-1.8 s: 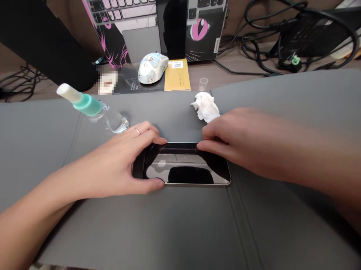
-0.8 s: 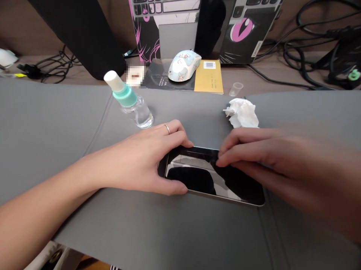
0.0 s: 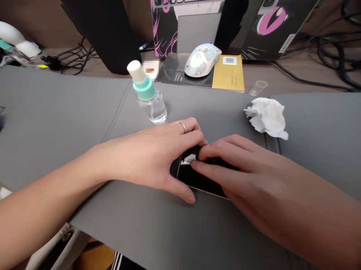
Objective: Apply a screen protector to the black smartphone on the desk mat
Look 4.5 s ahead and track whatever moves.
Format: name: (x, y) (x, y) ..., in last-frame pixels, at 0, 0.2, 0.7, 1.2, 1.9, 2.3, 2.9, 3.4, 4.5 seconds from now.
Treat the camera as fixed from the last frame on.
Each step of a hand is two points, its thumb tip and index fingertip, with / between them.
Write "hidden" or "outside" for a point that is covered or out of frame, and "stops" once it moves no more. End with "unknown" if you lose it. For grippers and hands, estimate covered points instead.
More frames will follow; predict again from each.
crumpled white tissue: (267, 117) (267, 117) (257, 118) (261, 185) (253, 179) (262, 183) (209, 160) (187, 151) (262, 179)
left hand: (195, 198)/(198, 158) (195, 196)/(204, 154) (195, 190)/(205, 151) (195, 186)/(204, 151) (195, 186)/(204, 152) (195, 187)/(203, 151) (193, 208)/(213, 136) (201, 206)/(204, 148) (237, 196)/(229, 152)
right hand: (223, 175)/(199, 183) (223, 184)/(205, 196) (267, 123)/(252, 124) (275, 179)/(275, 187) (257, 183)/(278, 201) (252, 179)/(278, 198) (209, 159)/(217, 168) (189, 157)/(188, 162) (278, 195)/(274, 200)

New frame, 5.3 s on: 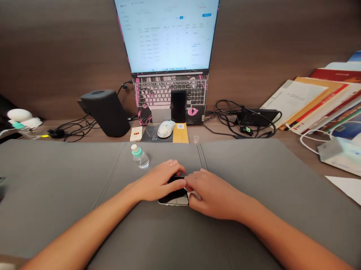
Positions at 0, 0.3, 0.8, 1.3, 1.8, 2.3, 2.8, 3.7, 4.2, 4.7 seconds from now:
crumpled white tissue: (190, 193) (189, 189) (194, 184) (194, 193) (200, 183) (202, 187) (199, 180) (156, 191) (189, 185) (180, 174)
left hand: (186, 181)/(184, 175) (185, 176)/(185, 175) (182, 173)/(182, 178) (183, 175)/(181, 177) (181, 176)/(180, 177) (180, 172)/(180, 177) (173, 167)/(180, 174) (168, 155)/(180, 168) (157, 160)/(179, 171) (179, 181)/(176, 173)
right hand: (193, 194)/(192, 197) (195, 195)/(195, 197) (199, 188)/(198, 191) (201, 194)/(201, 197) (201, 191)/(205, 195) (201, 192)/(207, 196) (197, 184)/(202, 191) (160, 187)/(154, 194) (188, 184)/(193, 195) (182, 174)/(184, 175)

